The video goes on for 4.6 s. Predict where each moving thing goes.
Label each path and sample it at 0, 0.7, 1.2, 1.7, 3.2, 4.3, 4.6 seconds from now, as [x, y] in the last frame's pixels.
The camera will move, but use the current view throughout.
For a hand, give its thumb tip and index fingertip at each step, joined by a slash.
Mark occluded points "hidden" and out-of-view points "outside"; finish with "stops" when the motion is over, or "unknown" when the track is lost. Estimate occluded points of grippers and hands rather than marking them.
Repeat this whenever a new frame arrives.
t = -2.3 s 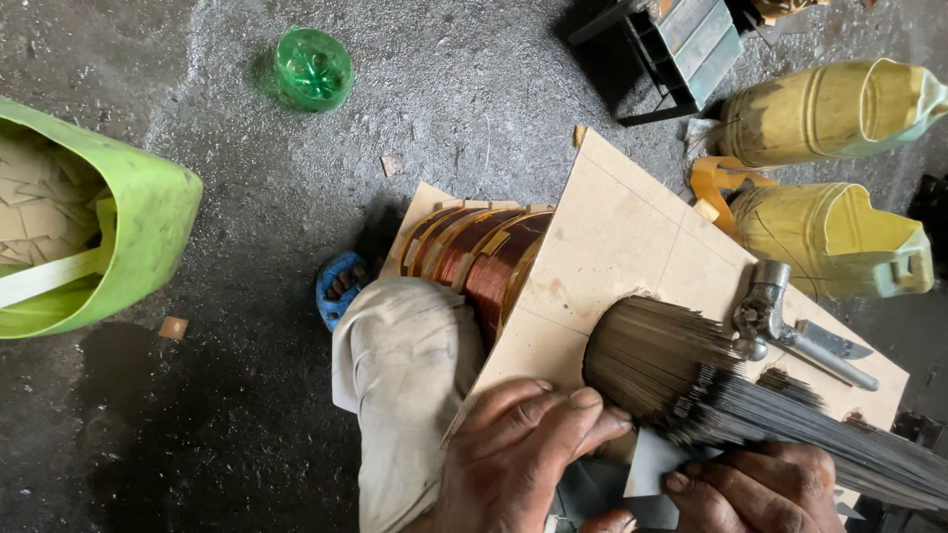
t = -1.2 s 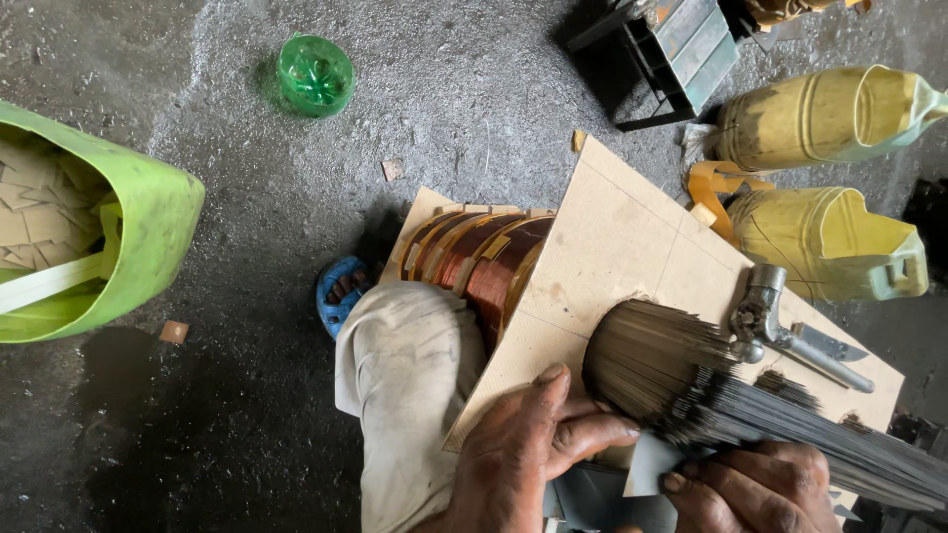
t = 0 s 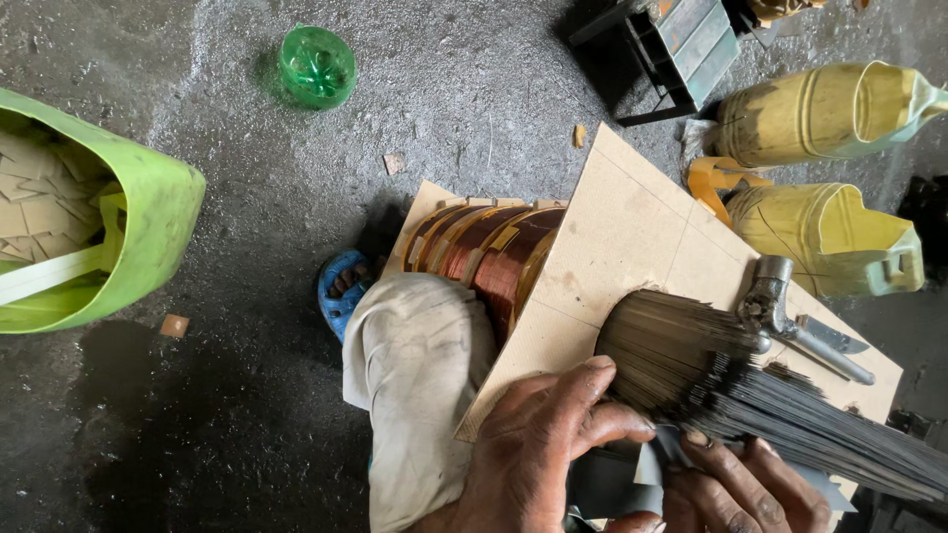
left hand: [652, 512]/[589, 374] [601, 452]/[576, 361] [655, 450]/[612, 448] [635, 430]/[601, 440] [654, 515]/[599, 503] [675, 521]/[614, 468] [685, 492]/[631, 459]
right hand: [680, 474]/[683, 475] [604, 524]/[639, 513] [682, 472]/[716, 460] [669, 482]/[727, 460] [720, 439]/[754, 456] [724, 463]/[750, 474] [729, 457]/[758, 477]

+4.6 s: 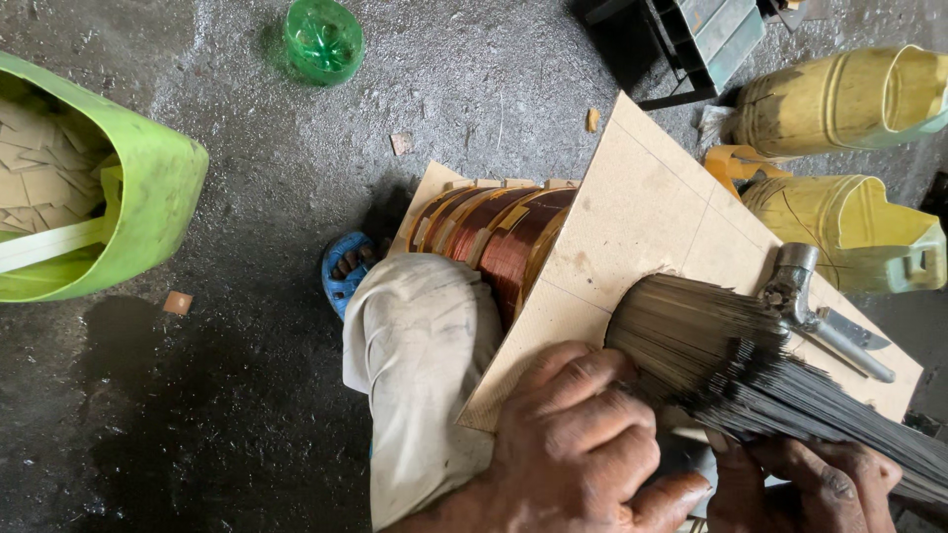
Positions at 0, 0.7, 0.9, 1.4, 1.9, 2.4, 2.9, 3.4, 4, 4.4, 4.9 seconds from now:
left hand: [692, 481]/[636, 445] [671, 435]/[622, 462] [668, 440]/[622, 463] [678, 437]/[633, 457] [683, 413]/[649, 445] [686, 414]/[628, 411] [683, 407]/[640, 385] [682, 395]/[650, 370] [653, 411]/[638, 412] [659, 403]/[646, 436] [668, 411]/[657, 433]
right hand: [736, 449]/[766, 470] [725, 436]/[751, 450] [725, 437]/[751, 448] [721, 427]/[749, 444] [719, 435]/[709, 441] unknown

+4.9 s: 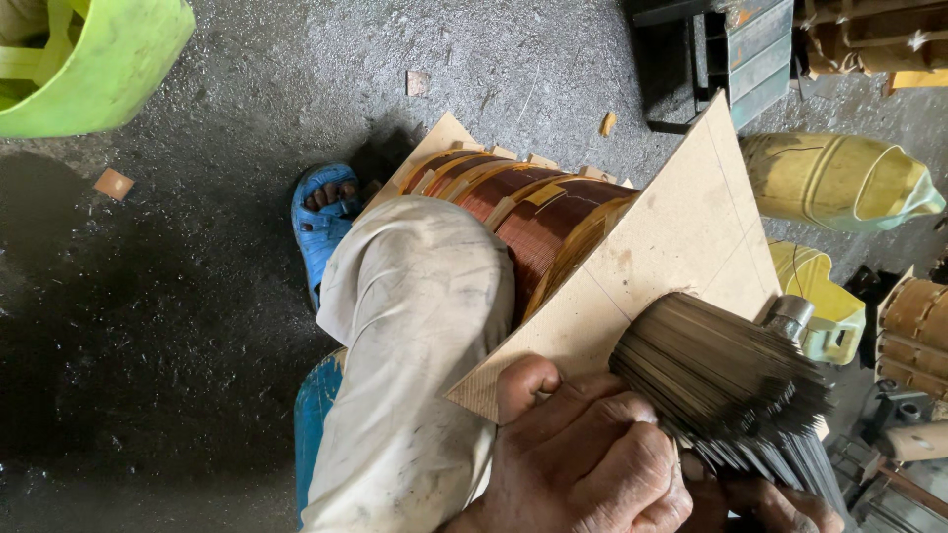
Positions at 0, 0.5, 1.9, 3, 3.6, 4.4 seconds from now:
left hand: [657, 441]/[648, 462] [654, 446]/[642, 466] [657, 440]/[637, 441] [662, 430]/[638, 421] [669, 430]/[633, 455] [678, 437]/[640, 419]

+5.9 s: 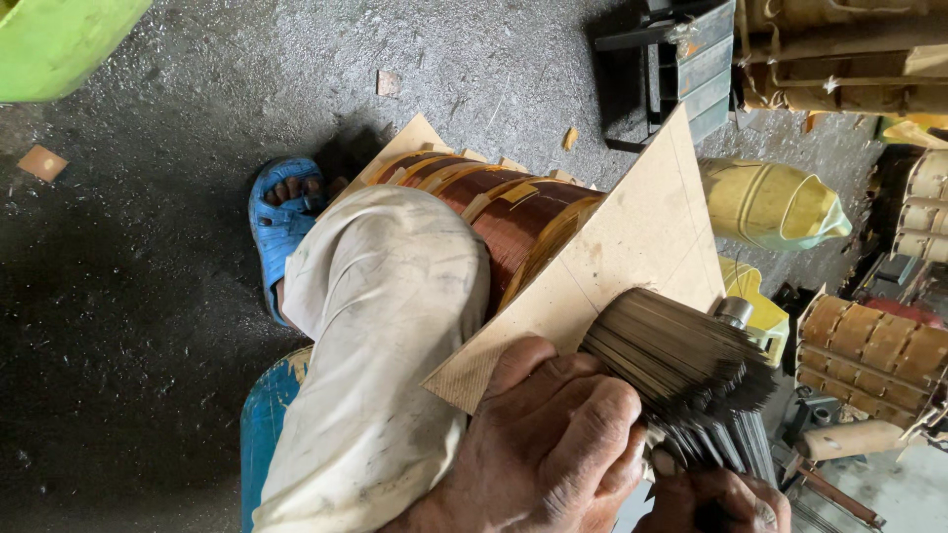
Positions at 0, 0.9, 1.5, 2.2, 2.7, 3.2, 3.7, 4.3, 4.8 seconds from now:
left hand: [637, 430]/[623, 404] [623, 432]/[617, 399] [628, 432]/[615, 399] [621, 427]/[623, 400] [635, 438]/[616, 445] [642, 433]/[610, 440] stops
right hand: [669, 455]/[684, 490] [662, 457]/[678, 479] [669, 467]/[664, 476] [679, 453]/[686, 491] [665, 458]/[668, 483] [669, 459]/[682, 484] [658, 450]/[668, 473] [647, 444]/[674, 473] [644, 445]/[676, 468]

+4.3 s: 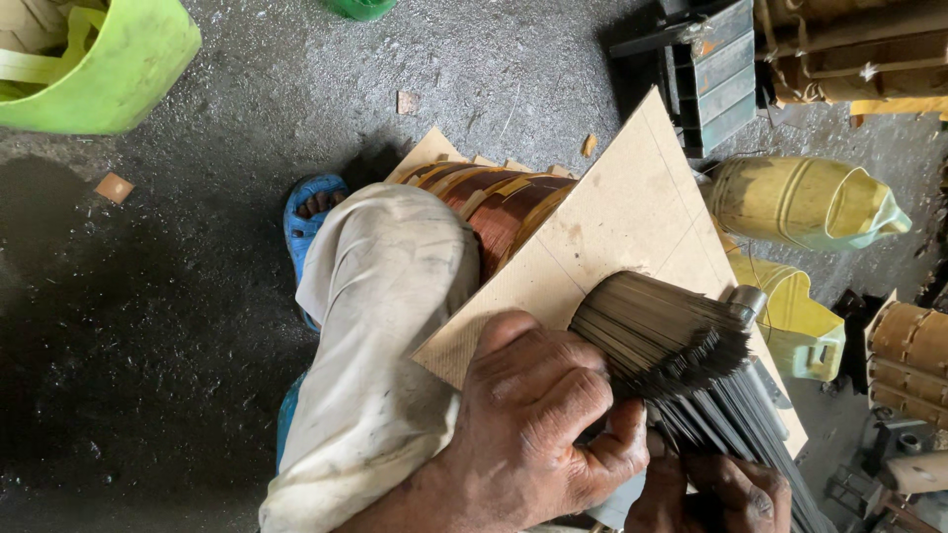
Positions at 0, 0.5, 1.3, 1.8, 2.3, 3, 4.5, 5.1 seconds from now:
left hand: [629, 409]/[591, 412] [626, 408]/[594, 412] [630, 410]/[587, 419] [621, 411]/[591, 420] [618, 415]/[589, 415] [606, 420]/[609, 404] [573, 395]/[564, 395] [512, 361]/[482, 354]
right hand: [662, 439]/[691, 469] [659, 440]/[692, 462] [656, 431]/[692, 456] [646, 424]/[681, 456] [649, 427]/[683, 456] [636, 429]/[674, 457] [641, 463]/[652, 461] [698, 525]/[708, 522]

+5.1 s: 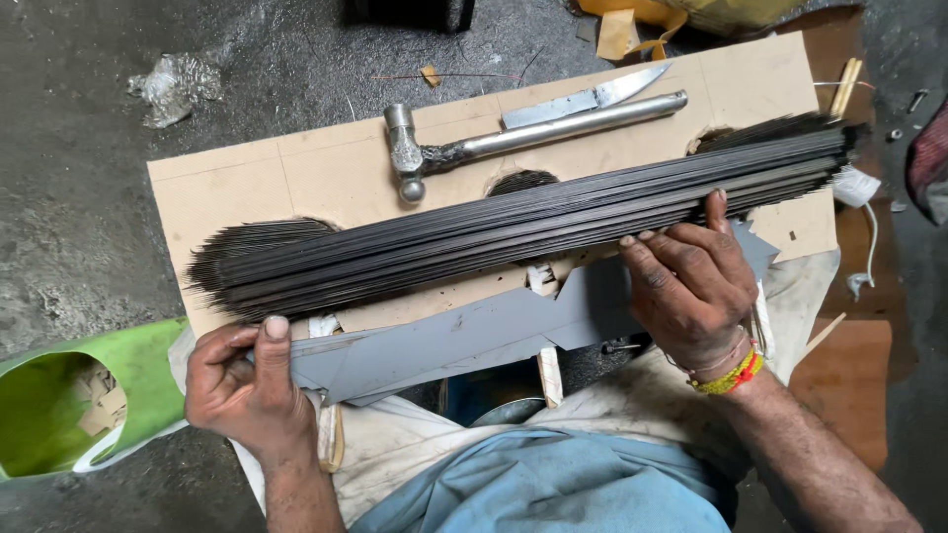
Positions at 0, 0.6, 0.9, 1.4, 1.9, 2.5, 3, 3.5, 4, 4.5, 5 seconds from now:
grey notched steel lamination strip: [533, 315] [533, 315] [533, 315] [554, 312] [544, 288] [373, 287] [348, 297] [334, 298] [416, 280] [520, 261] [523, 262]
left hand: [274, 323]/[259, 337] [270, 322]/[251, 336] [277, 327]/[248, 353] [464, 386]/[447, 329] [333, 364]/[332, 348] [334, 347]/[234, 322] [332, 343]/[206, 324] [328, 349]/[193, 332] [279, 334]/[198, 304] [247, 326]/[234, 325] [258, 329]/[233, 326]
right hand: [643, 247]/[624, 241] [642, 248]/[618, 242] [667, 256]/[645, 244] [615, 322]/[600, 286] [594, 286]/[584, 281] [404, 280]/[385, 277] [362, 292]/[345, 290] [351, 299]/[337, 295] [397, 300]/[363, 295] [628, 256]/[627, 256] [642, 243]/[624, 231]

